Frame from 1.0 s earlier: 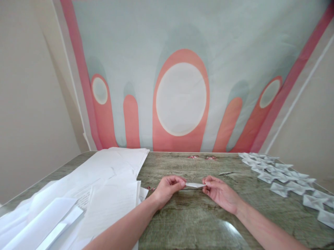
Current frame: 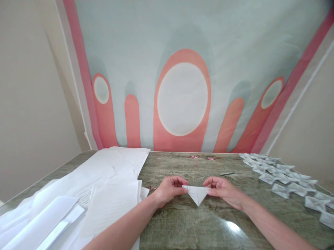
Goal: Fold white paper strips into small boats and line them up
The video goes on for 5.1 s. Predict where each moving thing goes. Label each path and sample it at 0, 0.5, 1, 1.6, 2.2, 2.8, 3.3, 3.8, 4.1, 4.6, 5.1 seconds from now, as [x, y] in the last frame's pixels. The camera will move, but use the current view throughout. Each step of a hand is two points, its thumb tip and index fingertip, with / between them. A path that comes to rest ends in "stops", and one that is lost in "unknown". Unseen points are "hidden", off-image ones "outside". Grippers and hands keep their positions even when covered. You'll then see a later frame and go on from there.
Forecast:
folded white paper: [198, 194] [199, 189] [200, 190] [196, 192] [192, 194] [193, 196] [192, 192] [190, 193] [191, 193] [193, 197] [195, 202]
left hand: [189, 192]/[188, 185] [189, 189]/[190, 182] [189, 187]/[190, 184] [187, 186]/[188, 182] [186, 183]/[185, 179] [188, 185]/[186, 180] [191, 188]/[190, 188] [185, 180]/[182, 191] [185, 180]/[181, 191] [187, 182]/[181, 192] [193, 188]/[191, 198]
right hand: [208, 192]/[205, 186] [208, 187]/[205, 182] [208, 187]/[205, 183] [205, 191]/[201, 190] [202, 196]/[207, 203] [202, 201]/[208, 208] [200, 198]/[207, 206] [200, 203]/[208, 209] [201, 201]/[206, 211] [200, 190]/[207, 203] [198, 198]/[203, 209]

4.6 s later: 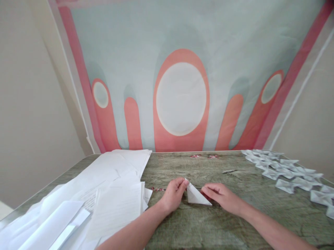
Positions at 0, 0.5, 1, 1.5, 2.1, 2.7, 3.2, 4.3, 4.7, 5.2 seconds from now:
left hand: [189, 181]/[184, 192] [195, 187]/[194, 197] [194, 191]/[194, 177] [193, 193]/[189, 176] [196, 193]/[195, 182] [197, 191]/[196, 183] [194, 200]/[202, 188] [203, 213]/[199, 189] [202, 214]/[199, 196] [201, 214]/[196, 197]
right hand: [203, 189]/[210, 202] [201, 197]/[207, 208] [201, 192]/[204, 202] [200, 197]/[203, 207] [198, 201]/[199, 208] [198, 196]/[198, 203] [205, 193]/[200, 195] [208, 196]/[198, 197] [205, 196]/[198, 198] [202, 199]/[197, 199]

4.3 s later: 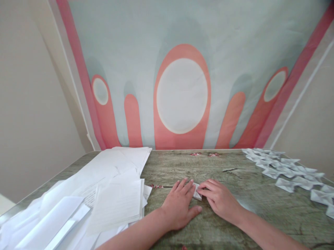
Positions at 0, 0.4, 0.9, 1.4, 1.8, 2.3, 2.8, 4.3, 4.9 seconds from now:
left hand: [201, 210]/[198, 187] [201, 211]/[198, 194] [200, 211]/[195, 194] [200, 211]/[198, 195] [200, 212]/[198, 196] [200, 212]/[198, 196] [200, 212]/[198, 196] [196, 209]/[192, 194] [190, 212]/[191, 196]
right hand: [207, 194]/[197, 195] [205, 194]/[197, 196] [201, 197]/[196, 196] [207, 192]/[195, 190] [205, 192]/[193, 187] [210, 190]/[197, 188] [212, 189]/[199, 186] [211, 192]/[197, 187] [204, 191]/[197, 191]

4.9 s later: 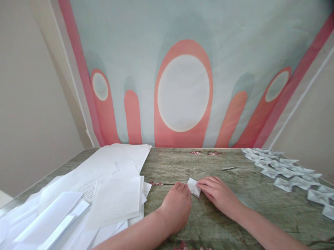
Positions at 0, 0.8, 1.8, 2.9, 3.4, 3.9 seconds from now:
left hand: [189, 209]/[191, 194] [188, 189]/[187, 190] [191, 189]/[197, 184] [194, 193]/[196, 189] [193, 194]/[195, 191] [196, 197]/[196, 190]
right hand: [203, 189]/[196, 188] [202, 186]/[201, 190] [201, 184]/[205, 189] [199, 184]/[204, 189] stops

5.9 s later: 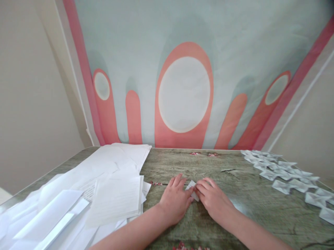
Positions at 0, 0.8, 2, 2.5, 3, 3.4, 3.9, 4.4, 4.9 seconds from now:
left hand: [194, 198]/[195, 189] [190, 199]/[187, 192] [190, 195]/[188, 196] [191, 196]/[191, 184] [198, 192]/[193, 191] [196, 198]/[196, 190] [189, 197]/[190, 198] [190, 192]/[190, 197] [189, 190]/[187, 192]
right hand: [196, 195]/[194, 193] [197, 195]/[197, 197] [203, 191]/[201, 191] [198, 191]/[200, 193] [195, 195]/[197, 194] [205, 193]/[201, 195] [202, 195]/[200, 199] [200, 192]/[201, 199] [199, 190]/[203, 195]

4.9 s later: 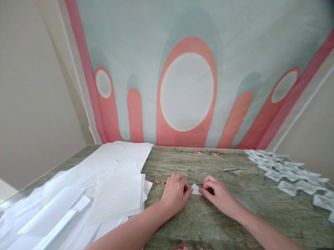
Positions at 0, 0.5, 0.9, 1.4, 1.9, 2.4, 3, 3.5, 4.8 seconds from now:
left hand: [191, 190]/[188, 191] [190, 189]/[186, 190] [190, 189]/[187, 189] [200, 209]/[197, 198] [209, 220]/[196, 193] stops
right hand: [201, 189]/[205, 195] [201, 189]/[205, 193] [200, 189]/[204, 192] [200, 189]/[204, 191] [200, 187]/[205, 192] [198, 189]/[204, 192] [199, 188]/[203, 191] [207, 192]/[198, 191] [206, 195]/[199, 195]

